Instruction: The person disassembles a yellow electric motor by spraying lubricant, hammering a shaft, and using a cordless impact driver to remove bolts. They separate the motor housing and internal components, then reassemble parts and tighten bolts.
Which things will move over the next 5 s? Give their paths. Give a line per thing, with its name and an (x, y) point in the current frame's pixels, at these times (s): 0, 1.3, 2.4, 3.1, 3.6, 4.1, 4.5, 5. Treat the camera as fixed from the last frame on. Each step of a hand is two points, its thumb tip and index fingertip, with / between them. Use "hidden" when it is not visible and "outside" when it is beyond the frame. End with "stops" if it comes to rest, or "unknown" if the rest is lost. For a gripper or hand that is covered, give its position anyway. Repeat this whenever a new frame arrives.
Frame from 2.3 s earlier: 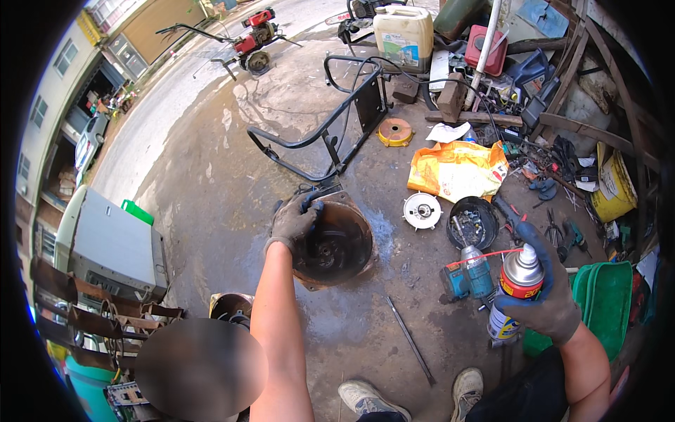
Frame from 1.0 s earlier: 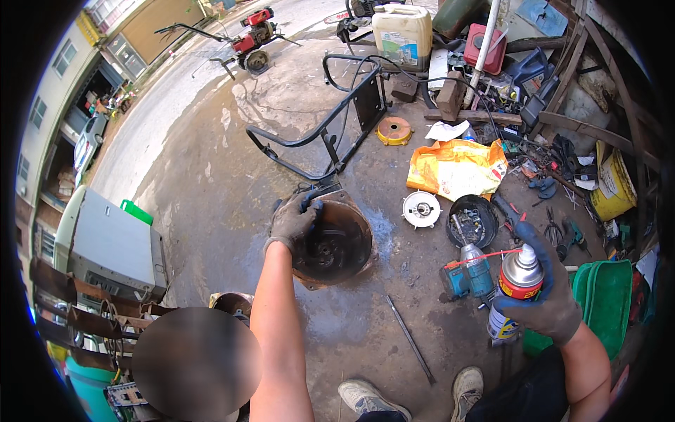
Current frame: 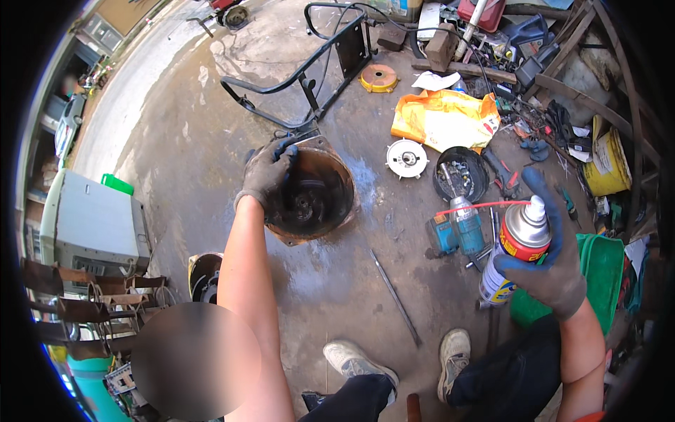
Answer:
aerosol lubricant can with red straw: (514, 251) (478, 295) stops
yellow electric motor with open terminal box: (304, 188) (320, 214) stops
ball-peen hammer: (494, 329) (494, 329) (502, 346) (340, 311) (325, 290) (335, 290) (371, 317) (403, 306)
left hand: (292, 150)/(291, 140) (303, 255)/(296, 232) (257, 404)/(247, 390) (298, 314)/(298, 307) (304, 315)/(304, 306) (307, 320)/(306, 312) (315, 274)/(318, 273) (335, 269)/(338, 267)
right hand: (505, 266)/(531, 177) (485, 305)/(501, 268) (492, 352)/(496, 347) (369, 327)/(362, 306) (346, 309)/(338, 284) (356, 303)/(348, 282) (385, 335)/(388, 313) (413, 325)/(414, 313)

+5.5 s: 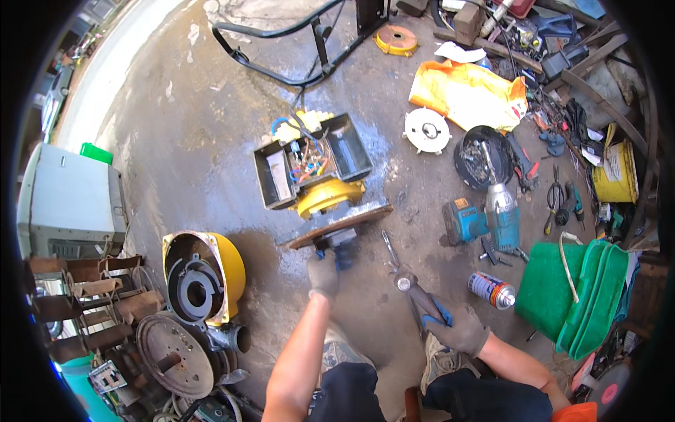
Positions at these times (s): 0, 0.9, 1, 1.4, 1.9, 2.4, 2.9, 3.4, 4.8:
ball-peen hammer: (422, 301) (405, 308) (389, 314) (385, 298) (383, 274) (394, 290) (404, 307) (444, 321) (408, 267)
left hand: (328, 250)/(334, 251) (307, 272)/(316, 271) (295, 274)/(304, 272) (283, 284)/(292, 282) (283, 287)/(292, 284) (287, 286)/(297, 284) (331, 257)/(317, 255) (332, 245)/(322, 250) (329, 258)/(328, 258)
right hand: (429, 324)/(428, 309) (417, 329)/(415, 296) (405, 335)/(403, 304) (405, 298)/(386, 277) (398, 277)/(378, 262) (413, 292)/(394, 276) (420, 316)/(407, 291) (452, 340)/(456, 317) (427, 272)/(408, 254)

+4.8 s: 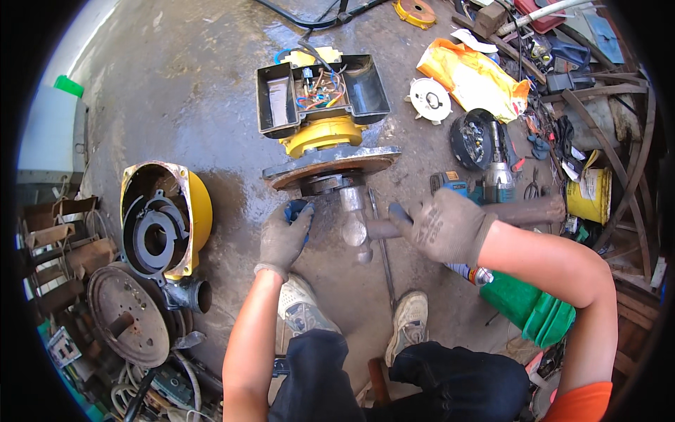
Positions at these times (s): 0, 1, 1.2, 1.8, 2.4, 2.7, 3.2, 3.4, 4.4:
ball-peen hammer: (401, 226) (396, 233) (401, 239) (401, 241) (394, 243) (359, 275) (368, 282) (388, 261) (394, 248)
left hand: (308, 209)/(305, 210) (309, 198)/(299, 198) (311, 198)/(301, 198) (304, 202)/(297, 206) (305, 197)/(296, 197) (306, 200)/(297, 197) (304, 199)/(301, 202) (304, 199)/(305, 204) (307, 203)/(303, 199)
right hand: (420, 234)/(402, 212) (418, 231)/(400, 212) (415, 239)/(416, 236) (409, 248)/(398, 229) (406, 249)/(393, 230) (373, 284)/(366, 266) (384, 292)/(374, 275) (401, 267)/(392, 255) (407, 245)/(396, 223)

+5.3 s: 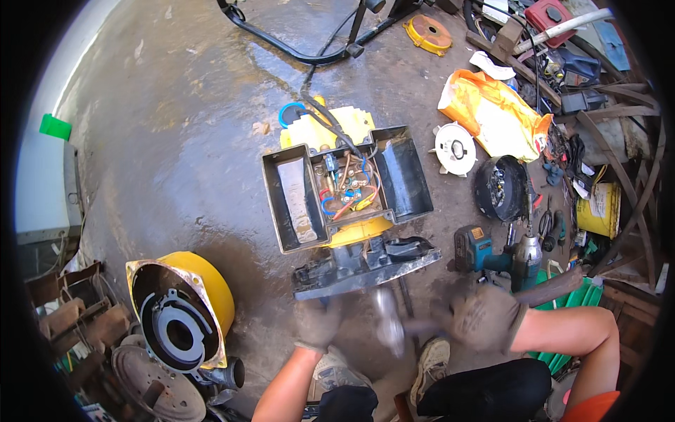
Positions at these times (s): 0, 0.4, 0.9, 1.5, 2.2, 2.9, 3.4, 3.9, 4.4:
ball-peen hammer: (438, 325) (432, 311) (451, 332) (442, 329) (415, 327) stops
left hand: (332, 287)/(333, 289) (333, 285)/(335, 285) (343, 287)/(347, 286) (335, 295)/(325, 284) (335, 288)/(326, 281) (329, 283)/(335, 282) (327, 282)/(332, 279) (333, 285)/(335, 275) (336, 282)/(338, 264)
right hand: (457, 330)/(442, 309) (453, 321)/(442, 296) (458, 330)/(447, 310) (456, 328)/(445, 309) (390, 313)/(384, 304) (396, 264)/(389, 263) (397, 268)/(387, 269) (398, 268)/(389, 262) (385, 267)/(373, 251)

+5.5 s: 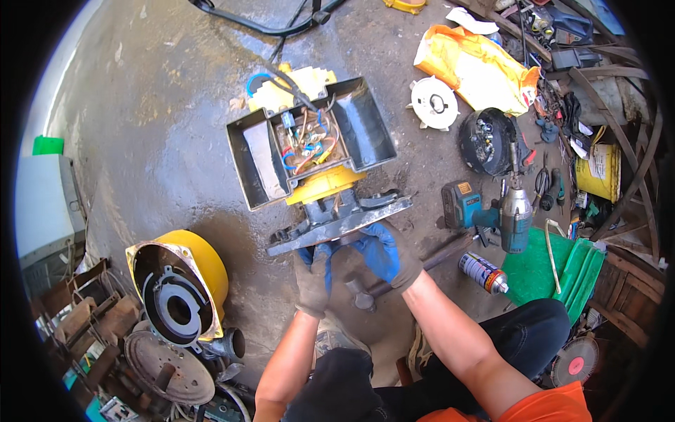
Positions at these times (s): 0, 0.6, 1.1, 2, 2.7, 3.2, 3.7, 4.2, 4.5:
black round impeller: (343, 239) (343, 241) (347, 242) (346, 242) (344, 241) (344, 245) (342, 244) (346, 247) (346, 275)
left hand: (321, 246)/(313, 228) (320, 248)/(315, 231) (326, 243)/(321, 229) (318, 242)/(313, 231) (320, 245)/(316, 235) (322, 247)/(316, 230) (316, 247)/(311, 229) (326, 263)/(321, 243) (360, 313)/(317, 259)
right hand: (368, 222)/(351, 213) (369, 219)/(355, 211) (369, 224)/(352, 218) (367, 217)/(350, 209) (359, 237)/(351, 220) (363, 225)/(355, 212) (362, 226)/(355, 212) (365, 248)/(357, 234) (375, 287)/(356, 238)

